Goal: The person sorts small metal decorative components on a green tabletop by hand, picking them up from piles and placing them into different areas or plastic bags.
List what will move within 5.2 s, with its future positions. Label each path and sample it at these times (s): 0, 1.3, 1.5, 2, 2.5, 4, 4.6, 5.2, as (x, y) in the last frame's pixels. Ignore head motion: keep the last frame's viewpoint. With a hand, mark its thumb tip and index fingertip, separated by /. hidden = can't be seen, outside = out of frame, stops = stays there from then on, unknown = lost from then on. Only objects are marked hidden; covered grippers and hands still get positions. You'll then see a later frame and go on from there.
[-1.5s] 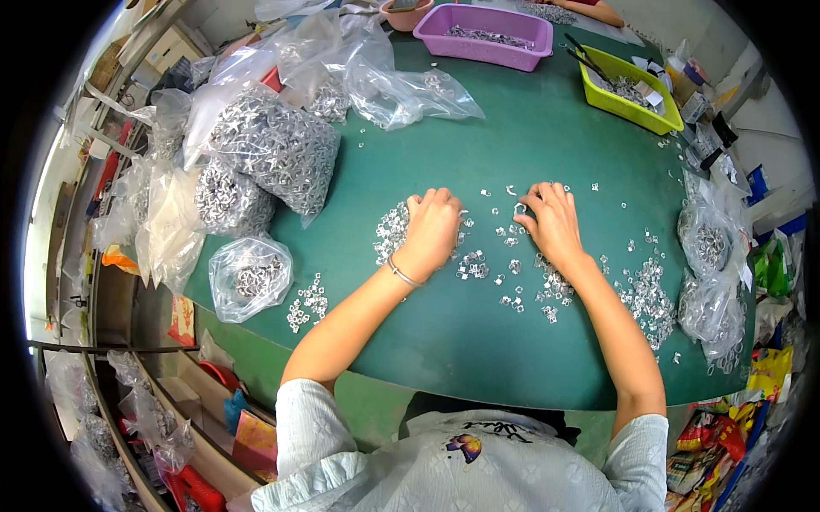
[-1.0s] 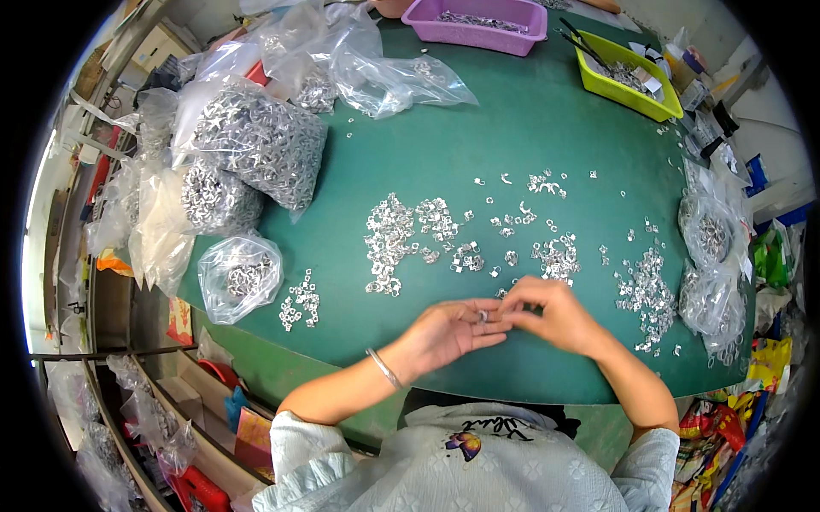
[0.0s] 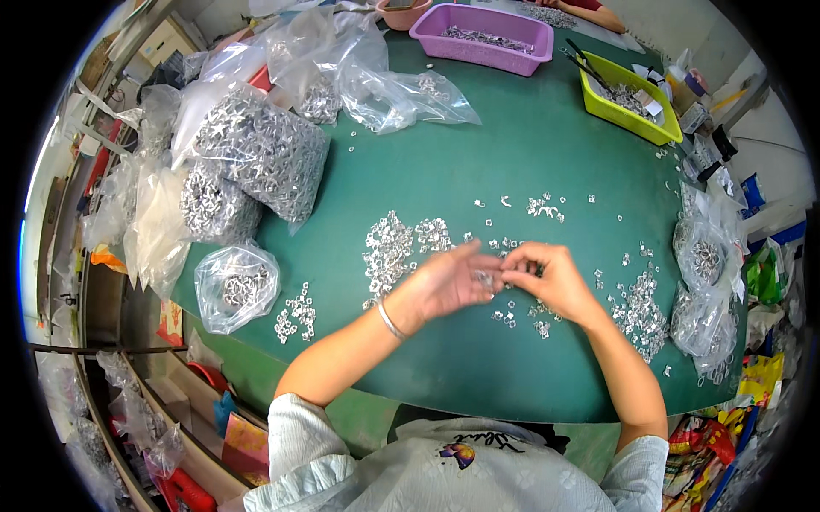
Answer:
handful of curved silver metal pieces: (483, 278) (541, 212) (538, 213) (528, 252) (537, 246) (613, 272) (586, 292) (584, 341)
left hand: (477, 238)/(507, 265) (542, 214)/(542, 203) (538, 213)/(537, 206) (544, 262)/(540, 257) (550, 266)/(550, 259) (630, 293)/(624, 290) (601, 301)/(601, 299) (608, 314)/(609, 339)
right hand: (505, 271)/(507, 262) (564, 225)/(568, 219) (593, 244)/(584, 232) (559, 292)/(566, 284) (579, 285)/(579, 287) (647, 327)/(649, 316) (645, 327)/(647, 318) (633, 346)/(636, 336)

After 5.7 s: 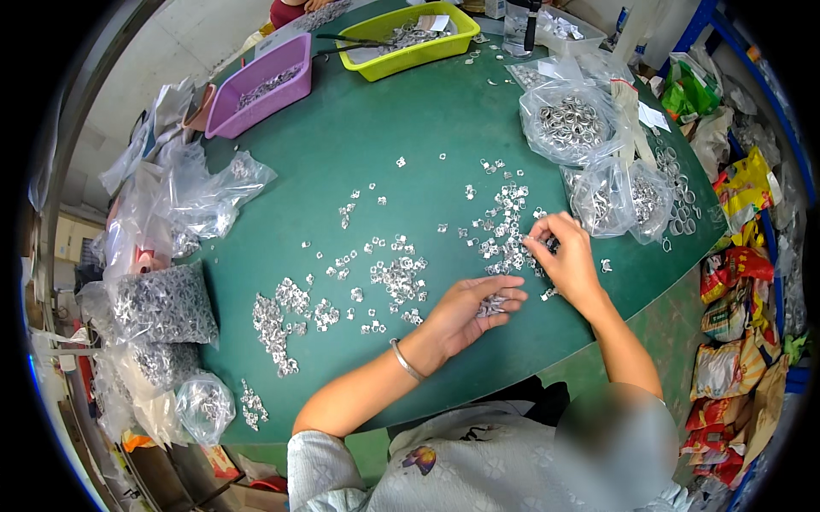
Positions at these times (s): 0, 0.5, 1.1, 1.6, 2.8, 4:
handful of curved silver metal pieces: (491, 305) (496, 311) (501, 309) (470, 362) (435, 360) (419, 381)
left hand: (504, 272)/(519, 280) (512, 281)/(526, 284) (505, 278)/(526, 282) (485, 339)/(500, 324) (424, 331)/(452, 317) (414, 350)/(438, 352)
right hand: (529, 247)/(532, 236) (548, 245)/(549, 239) (534, 285)/(533, 277) (514, 303)/(518, 268) (443, 316)/(438, 309) (366, 317)/(345, 294)

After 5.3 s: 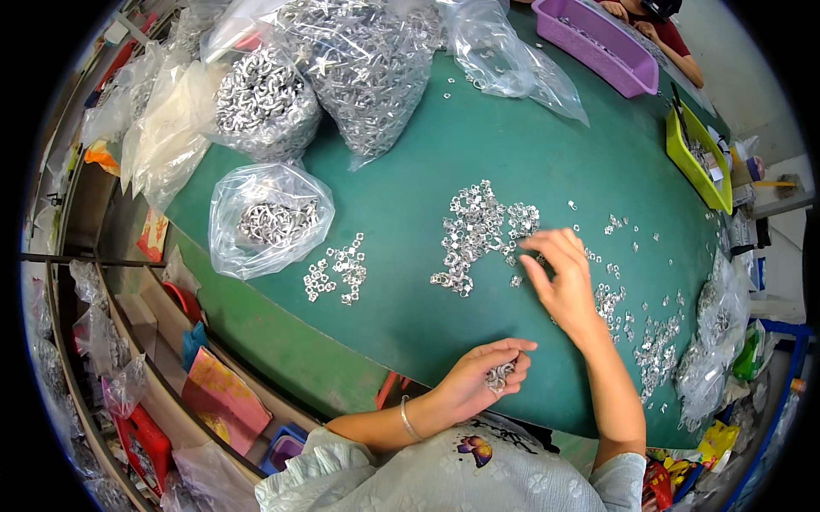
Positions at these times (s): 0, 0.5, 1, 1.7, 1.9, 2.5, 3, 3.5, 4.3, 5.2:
handful of curved silver metal pieces: (500, 375) (485, 358) (480, 367) (485, 364) (466, 350) (474, 359) (486, 361) (458, 340) (414, 305) (412, 280)
left hand: (515, 349)/(534, 346) (488, 326)/(510, 321) (490, 328)/(505, 345) (490, 336)/(511, 325) (463, 316)/(482, 303) (475, 320)/(497, 321) (488, 321)/(512, 326) (446, 291)/(442, 280) (442, 299)/(440, 296) (442, 265)/(439, 257)
right hand: (524, 260)/(528, 249) (492, 279)/(486, 256) (501, 273)/(499, 255) (476, 274)/(469, 250) (490, 303)/(488, 276) (525, 265)/(524, 254) (509, 246)/(507, 216) (482, 293)/(480, 267) (470, 300)/(465, 285) (609, 315)/(596, 326)

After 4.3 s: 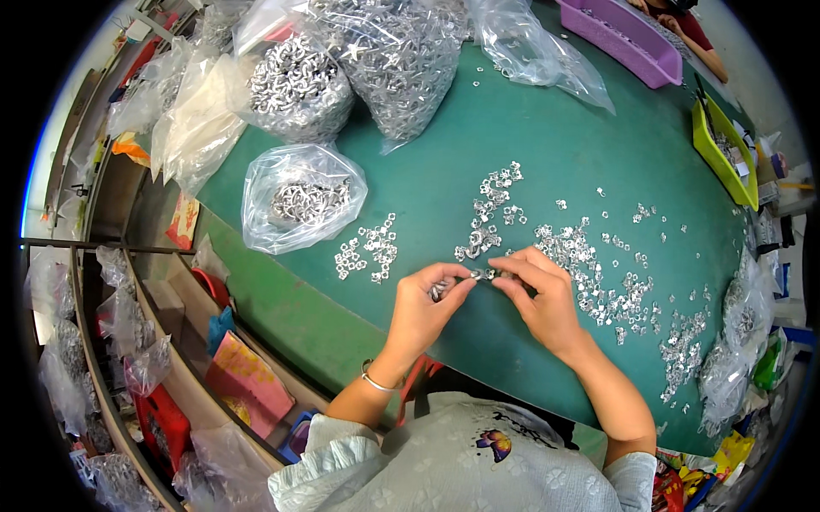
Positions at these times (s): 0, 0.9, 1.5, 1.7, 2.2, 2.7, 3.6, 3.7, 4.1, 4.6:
handful of curved silver metal pieces: (441, 288) (440, 263) (489, 296) (494, 308) (517, 344) (540, 336) (569, 325) (569, 330) (543, 348) (495, 332)
left hand: (469, 283)/(468, 280) (470, 249)/(467, 241) (519, 292)/(517, 291) (520, 307)/(518, 305) (540, 343)/(540, 335) (565, 350)/(564, 340) (580, 299)/(584, 309) (581, 294)/(582, 314) (555, 314)/(569, 319) (487, 297)/(512, 283)
right hand: (497, 285)/(492, 269) (636, 304)/(622, 314) (539, 316)/(538, 287) (532, 313)/(528, 304) (552, 342)/(553, 333) (573, 344)/(570, 336) (576, 326)/(575, 308) (579, 341)/(576, 323) (565, 296)/(559, 254) (587, 335)/(584, 319)

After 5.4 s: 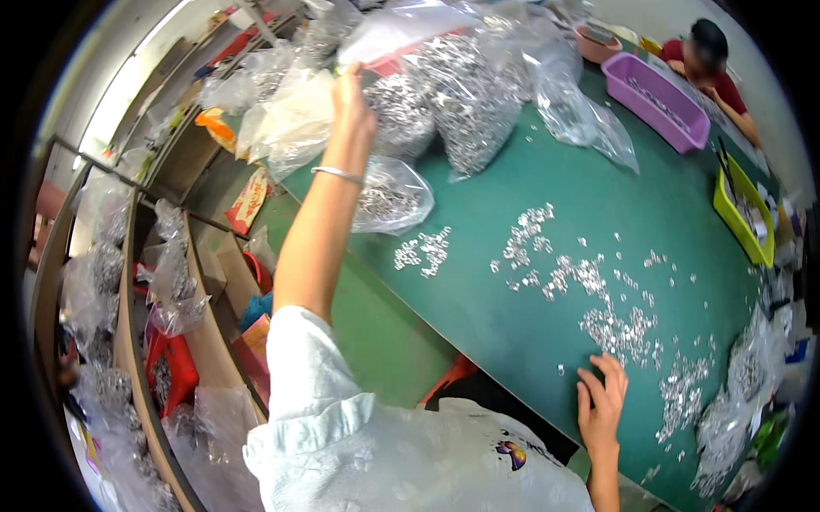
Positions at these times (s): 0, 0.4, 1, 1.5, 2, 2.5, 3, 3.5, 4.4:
left hand: (354, 63)/(364, 62) (441, 218)/(452, 211) (510, 315)/(528, 281) (529, 394)/(558, 377) (533, 377)/(560, 349) (515, 388)/(538, 377) (520, 380)/(536, 370) (514, 373)/(529, 364) (508, 360)/(520, 346)
right hand: (581, 388)/(583, 375) (562, 392)/(579, 357) (571, 363)/(590, 330) (577, 393)/(598, 360) (555, 404)/(577, 366) (584, 362)/(593, 329) (567, 372)/(575, 338) (546, 365)/(550, 344) (528, 370)/(534, 336)

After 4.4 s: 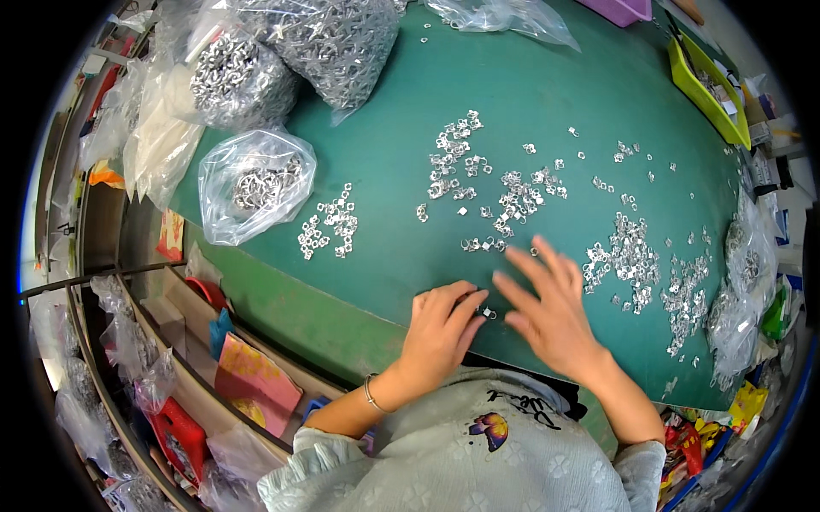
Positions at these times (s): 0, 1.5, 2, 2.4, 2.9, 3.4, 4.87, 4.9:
small bunch of silver clover pieces: (484, 311) hidden hidden hidden (449, 293) stops
left hand: (479, 316)/(487, 299) (500, 311)/(510, 291) (463, 318)/(481, 295) (459, 317)/(468, 292) (464, 311)/(467, 286) (468, 307)/(451, 272) (467, 311)/(469, 289) (467, 311)/(467, 290)
right hand: (507, 321)/(500, 281) (536, 236)/(511, 206) (578, 269)/(571, 236) (491, 272)/(482, 249) (499, 305)/(496, 287) (551, 182)/(541, 183) (482, 208)/(479, 162) (482, 214)/(480, 166)

